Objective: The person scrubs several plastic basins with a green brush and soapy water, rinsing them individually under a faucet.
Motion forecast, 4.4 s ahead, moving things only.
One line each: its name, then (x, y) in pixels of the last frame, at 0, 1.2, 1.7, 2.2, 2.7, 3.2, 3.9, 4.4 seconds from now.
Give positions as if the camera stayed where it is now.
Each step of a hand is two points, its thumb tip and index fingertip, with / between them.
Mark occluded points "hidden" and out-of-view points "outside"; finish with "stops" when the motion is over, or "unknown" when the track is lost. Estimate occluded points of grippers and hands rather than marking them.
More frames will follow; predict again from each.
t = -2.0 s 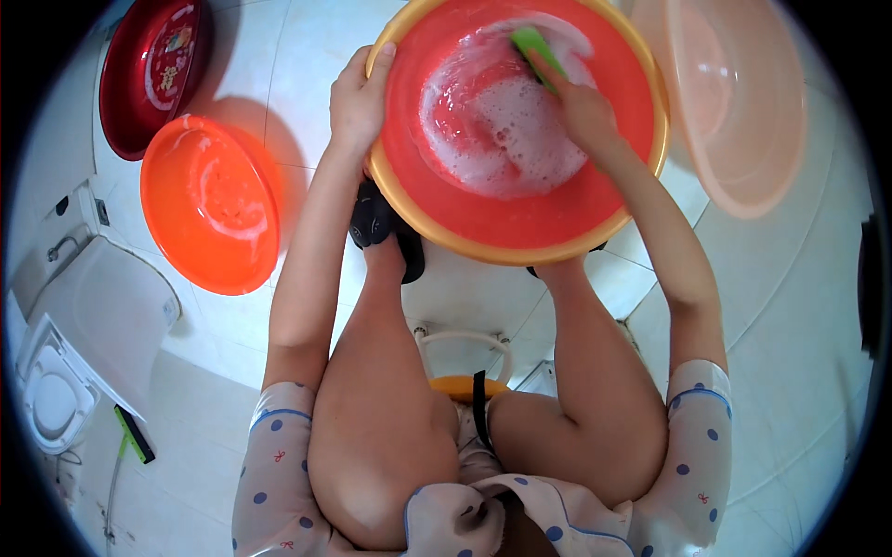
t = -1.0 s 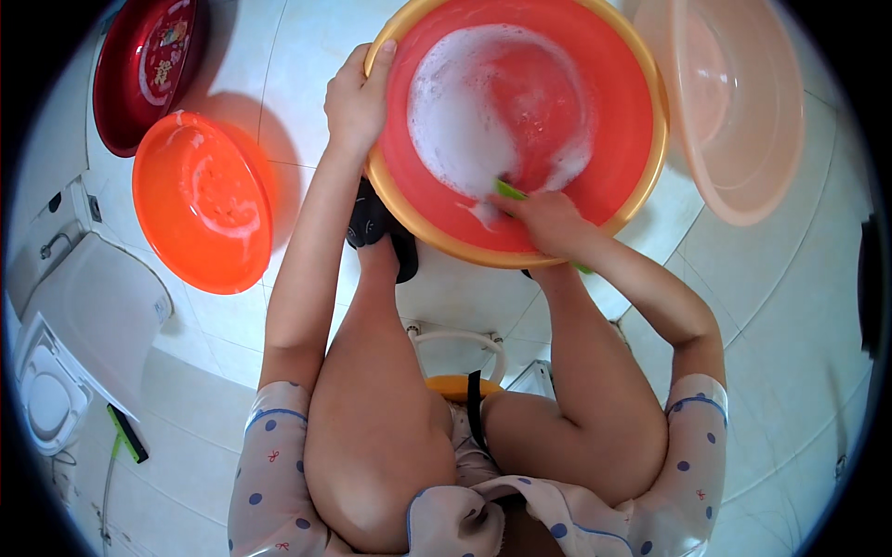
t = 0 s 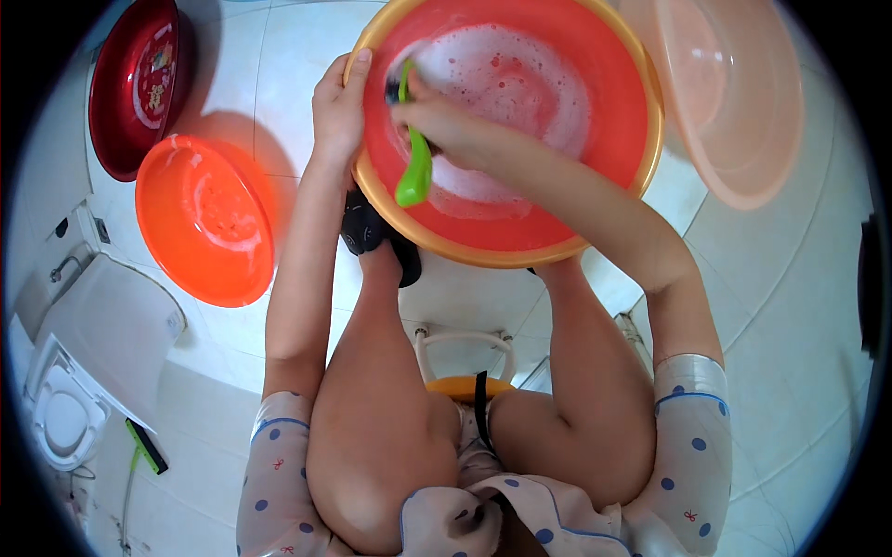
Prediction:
red basin with yellow rim: (506, 120) (505, 116) (493, 107) (467, 106) (441, 109) (422, 117) (433, 106) (431, 104)
green scrub brush: (413, 136) (484, 231) (588, 207) (453, 256) (573, 134) (507, 231) (592, 107) (519, 18)
left hand: (363, 52)/(378, 55) (366, 55)/(376, 61) (360, 83)/(355, 75) (324, 94)/(316, 84) (304, 117)/(292, 104) (305, 135)/(281, 110) (313, 153)/(279, 97) (306, 154)/(273, 95)
right hand: (400, 138)/(402, 97) (464, 225)/(428, 174) (584, 204)/(556, 165) (463, 270)/(429, 207) (572, 150)/(543, 110) (497, 233)/(471, 207) (592, 123)/(552, 97) (542, 37)/(479, 6)

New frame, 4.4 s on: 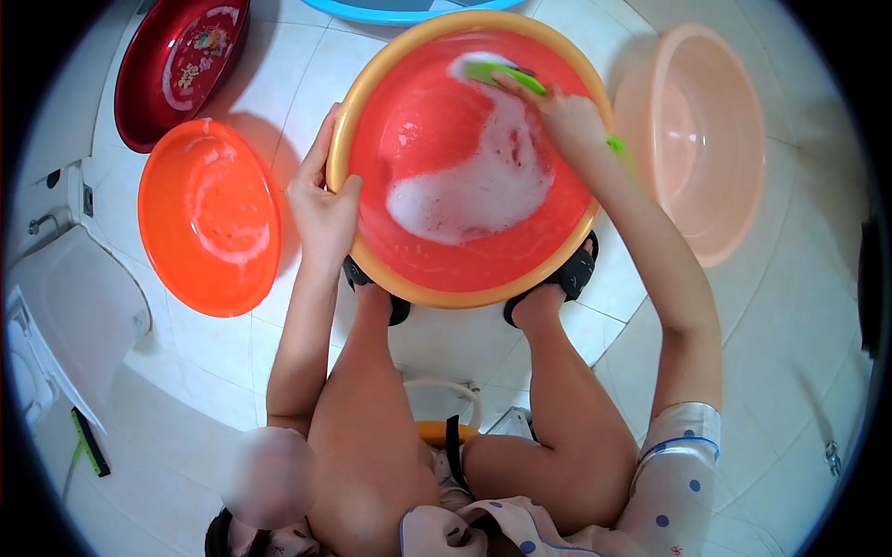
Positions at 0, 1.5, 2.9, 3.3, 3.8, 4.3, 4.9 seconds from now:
red basin with yellow rim: (471, 157) (481, 173) (485, 174) (483, 171) (477, 175) (481, 174) (499, 177)
green scrub brush: (541, 97) (601, 99) (502, 250) (538, 149) (481, 246) (511, 166) (466, 193)
left hand: (350, 174)/(337, 109) (357, 177)/(354, 111) (363, 180)/(358, 114) (359, 173)/(350, 113) (358, 181)/(345, 123) (363, 177)/(352, 116) (377, 168)/(377, 105)
right hand: (555, 117)/(512, 81) (592, 114)/(604, 77) (515, 259)/(485, 235) (535, 162)/(520, 118) (496, 258)/(461, 229) (514, 189)/(503, 149) (480, 212)/(444, 178)

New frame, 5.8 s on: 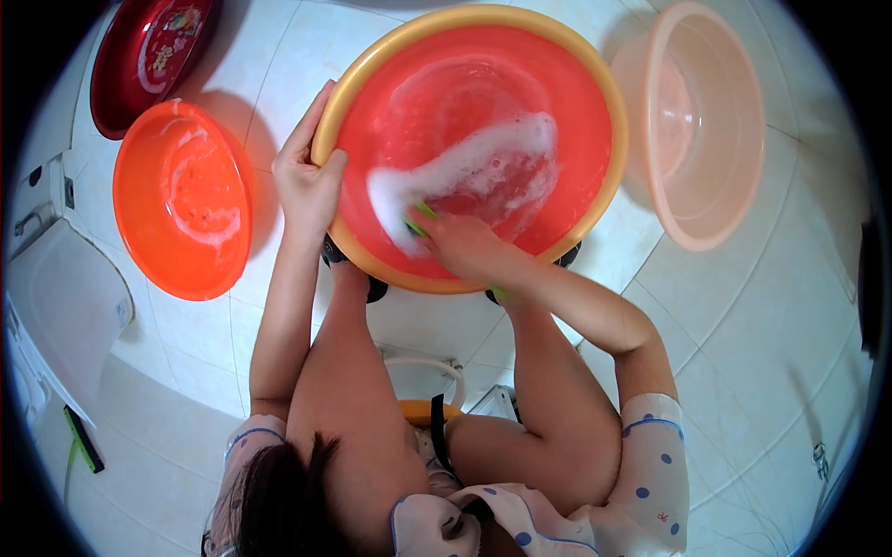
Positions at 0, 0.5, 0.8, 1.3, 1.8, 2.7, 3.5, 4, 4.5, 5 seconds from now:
red basin with yellow rim: (470, 148) (467, 134) (464, 135) (463, 134) (464, 129) (459, 131) (464, 134) (465, 136) (463, 136) (457, 136)
green scrub brush: (449, 241) (407, 227) (526, 210) (604, 63) (589, 49) (604, 28) (576, 110) (495, 234) (600, 153) (541, 229)
left hand: (334, 153)/(323, 90) (346, 121)/(319, 83) (337, 129)/(314, 80) (333, 139)/(318, 77) (333, 135)/(321, 73) (317, 138)/(307, 82) (328, 149)/(314, 89) (329, 150)/(314, 87) (323, 149)/(306, 85) (317, 141)/(300, 81)
right hand: (429, 236)/(414, 205) (393, 216)/(380, 168) (531, 218)/(504, 195) (619, 83)/(559, 43) (604, 79)/(545, 46) (618, 47)/(566, 19) (579, 134)/(548, 87) (497, 254)/(489, 211) (602, 175)/(583, 140) (546, 239)/(524, 208)

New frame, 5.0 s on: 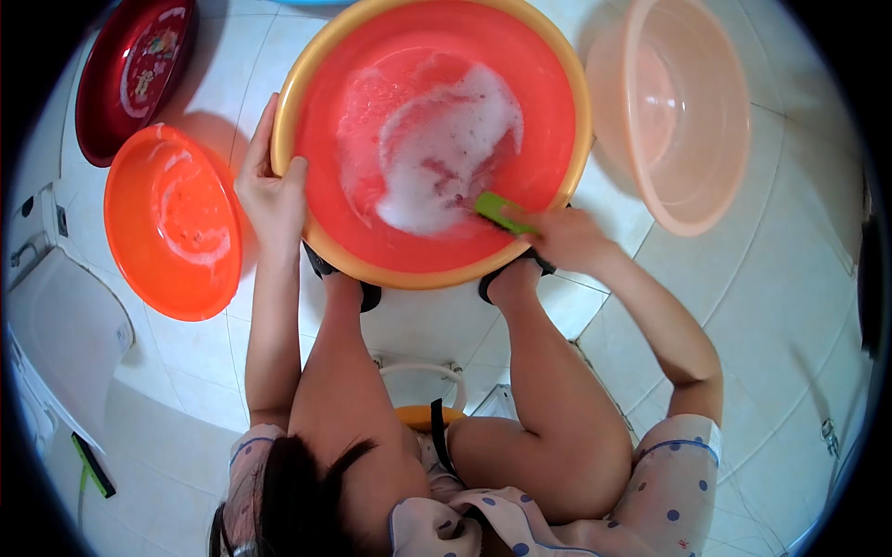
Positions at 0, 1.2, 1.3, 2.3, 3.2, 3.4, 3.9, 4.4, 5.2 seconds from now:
red basin with yellow rim: (433, 139) (423, 136) (421, 136) (441, 135) (442, 138) (442, 138) (453, 132) stops
green scrub brush: (527, 226) (461, 217) (475, 210) (454, 81) (369, 128) (376, 148) (451, 109) (517, 195) (530, 149)
left hand: (296, 156)/(276, 98) (297, 153)/(276, 102) (296, 152)/(274, 102) (322, 148)/(302, 100) (320, 152)/(301, 103) (319, 153)/(300, 103) (326, 149)/(307, 99) stops
right hand: (533, 235)/(509, 206) (465, 221)/(432, 190) (486, 220)/(457, 188) (461, 109)/(444, 71) (373, 98)/(396, 68) (369, 118)/(385, 83) (435, 92)/(458, 61) (524, 199)/(492, 190) (536, 166)/(513, 121)

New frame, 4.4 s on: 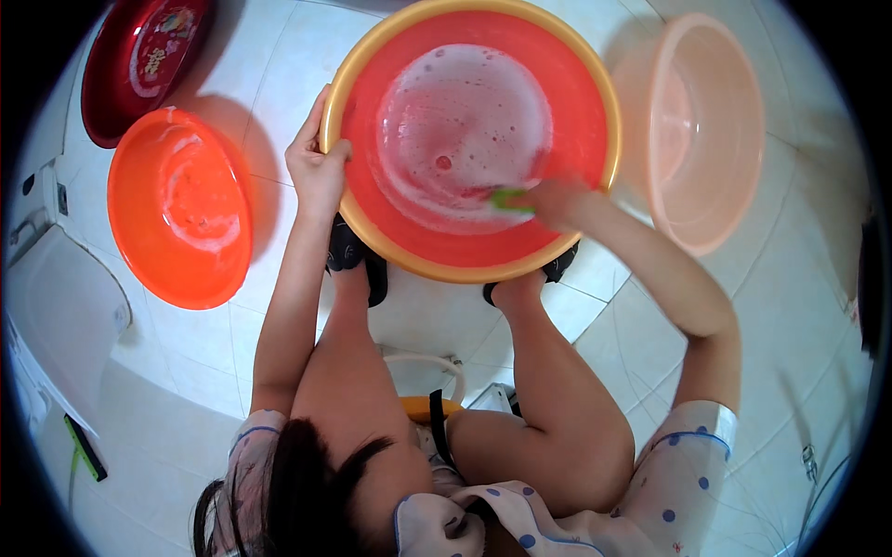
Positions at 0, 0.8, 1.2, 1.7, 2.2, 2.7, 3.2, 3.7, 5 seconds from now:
red basin with yellow rim: (471, 139) (471, 137) (470, 135) (478, 141) (486, 142) (478, 140) (479, 135) (478, 139) outside
green scrub brush: (530, 201) (546, 156) (396, 161) (579, 148) (448, 240) (580, 244) (589, 202) (589, 201) hidden
left hand: (343, 144)/(327, 90) (347, 143)/(329, 89) (350, 132)/(327, 87) (360, 125)/(335, 91) (367, 121)/(343, 91) (357, 120)/(335, 89) (353, 121)/(333, 90) (368, 194)/(359, 173) outside
right hand: (537, 206)/(505, 194) (551, 173)/(531, 127) (388, 137)/(406, 97) (578, 175)/(561, 157) (426, 210)/(423, 176) (562, 238)/(547, 208) (588, 210)/(584, 161) (578, 211)/(595, 181) unknown

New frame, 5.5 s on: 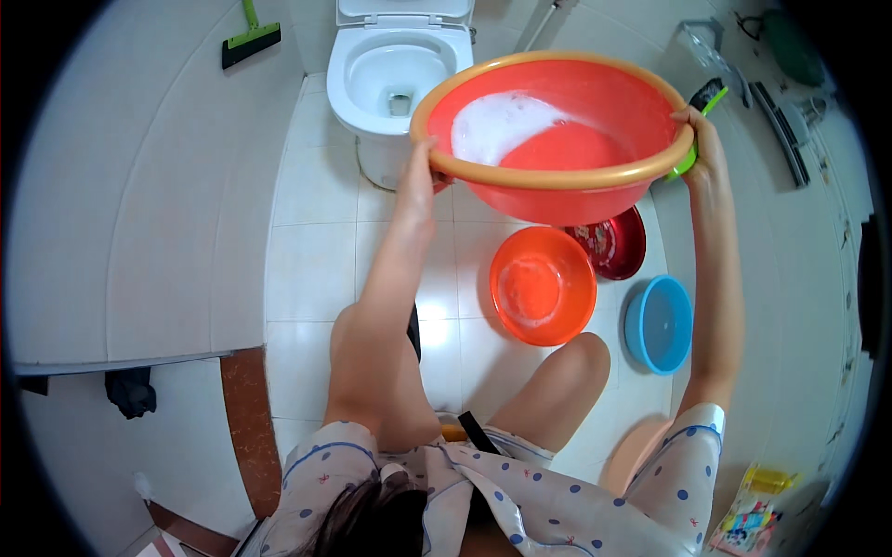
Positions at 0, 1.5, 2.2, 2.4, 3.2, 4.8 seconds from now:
red basin with yellow rim: (552, 136) (534, 86) (660, 310) (658, 331) (628, 309) (568, 290)
green scrub brush: (697, 128) (658, 102) (663, 331) (634, 340) (633, 324) (633, 324)
large peach plastic basin: (634, 454) (634, 454) (634, 454) (634, 454) (640, 396) (625, 414)
left hand: (430, 133)/(448, 150) (468, 96)/(473, 105) (644, 293)/(639, 291) (643, 307)/(638, 304) (602, 289)/(601, 283) (531, 286)/(528, 286)
right hand: (673, 111)/(664, 103) (641, 75)/(632, 78) (673, 349)/(678, 339) (648, 353)/(654, 339) (594, 407)/(602, 408) (702, 535)/(710, 534)

